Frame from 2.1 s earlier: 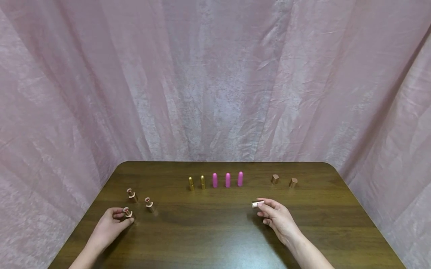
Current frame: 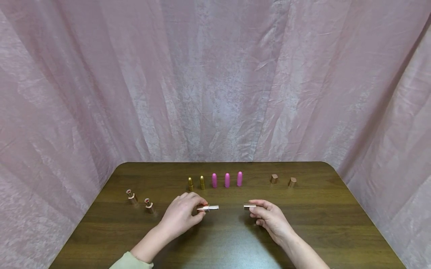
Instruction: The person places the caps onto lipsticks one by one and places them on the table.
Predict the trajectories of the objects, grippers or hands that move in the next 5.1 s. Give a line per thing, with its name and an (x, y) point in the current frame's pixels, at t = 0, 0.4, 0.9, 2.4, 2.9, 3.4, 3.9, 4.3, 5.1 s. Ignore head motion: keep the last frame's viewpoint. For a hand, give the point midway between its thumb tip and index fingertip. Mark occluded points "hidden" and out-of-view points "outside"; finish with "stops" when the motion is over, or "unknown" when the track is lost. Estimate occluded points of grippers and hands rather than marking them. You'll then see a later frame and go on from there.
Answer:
rose-gold lipstick base: (207, 208) (217, 209) (222, 210) (225, 214) (224, 214) (220, 208) (204, 200) (190, 196) (191, 198)
rose-gold lipstick cap: (250, 207) (245, 208) (240, 209) (237, 212) (233, 212) (229, 206) (206, 195) (190, 191) (189, 191)
left hand: (204, 209) (214, 209) (219, 209) (225, 212) (226, 214) (223, 210) (203, 201) (190, 197) (186, 206)
right hand: (247, 204) (243, 206) (238, 207) (234, 211) (232, 210) (239, 208) (247, 208) (248, 208) (252, 208)

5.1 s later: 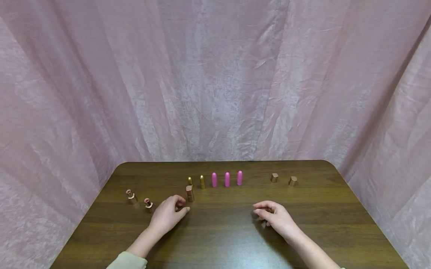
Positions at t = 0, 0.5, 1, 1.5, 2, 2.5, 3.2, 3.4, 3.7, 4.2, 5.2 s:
rose-gold lipstick cap: (293, 181) (293, 181) (293, 181) (294, 179) (294, 180) (270, 195) (256, 205) stops
left hand: (186, 205) (195, 219) (206, 227) (215, 232) (217, 230) (215, 225) (213, 223) (210, 222) (199, 215) (151, 192) (151, 207)
right hand: (252, 207) (272, 199) (295, 181) (288, 179) (288, 181) (268, 191) (254, 203) stops

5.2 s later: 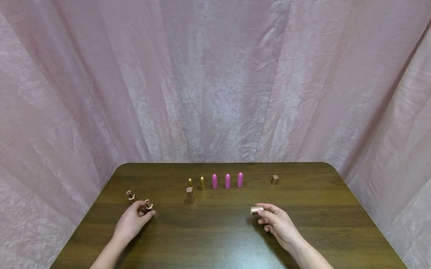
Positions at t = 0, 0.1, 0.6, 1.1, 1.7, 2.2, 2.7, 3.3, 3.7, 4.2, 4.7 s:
rose-gold lipstick base: (149, 206) (149, 206) (152, 208) (175, 214) (198, 215) (213, 213) (220, 214) (222, 214) (222, 214) (221, 218) (214, 207)
rose-gold lipstick cap: (257, 210) (257, 210) (257, 210) (256, 211) (256, 211) (250, 212) (240, 213) (235, 214) (234, 214) (230, 216) (216, 201)
left hand: (151, 208) (151, 208) (153, 211) (173, 218) (197, 216) (211, 214) (219, 215) (223, 215) (223, 216) (223, 218) (213, 205)
right hand: (254, 207) (254, 207) (255, 207) (254, 208) (253, 209) (248, 212) (238, 212) (234, 213) (232, 214) (231, 213) (239, 210)

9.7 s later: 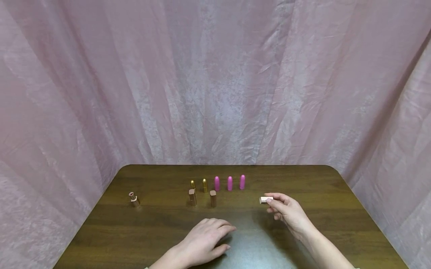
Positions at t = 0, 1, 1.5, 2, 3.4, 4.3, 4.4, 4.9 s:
rose-gold lipstick base: (134, 199) (134, 199) (134, 199) (134, 199) (134, 198) (161, 199) (165, 201) (190, 210)
rose-gold lipstick cap: (267, 200) (264, 212) (264, 213) (263, 214) stops
left hand: (230, 235) (141, 184) (122, 197) (133, 200) (135, 199) (158, 203) (161, 204) (185, 212)
right hand: (263, 197) (261, 209) (261, 210) stops

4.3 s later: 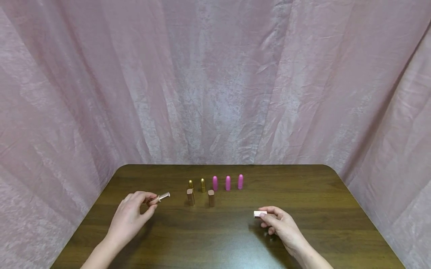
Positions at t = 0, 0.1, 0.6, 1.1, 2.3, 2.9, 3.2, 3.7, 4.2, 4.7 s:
rose-gold lipstick base: (158, 199) (162, 200) (187, 210) (204, 215) (221, 217) (222, 218) (223, 219) stops
rose-gold lipstick cap: (260, 214) (260, 214) (257, 213) (254, 214) (241, 217) (239, 218) (239, 219) stops
left hand: (155, 202) (159, 203) (183, 211) (200, 216) (216, 218) (218, 218) (219, 219) (221, 219) stops
right hand: (257, 211) (257, 211) (255, 210) (251, 211) (238, 214) (237, 216) (237, 217) stops

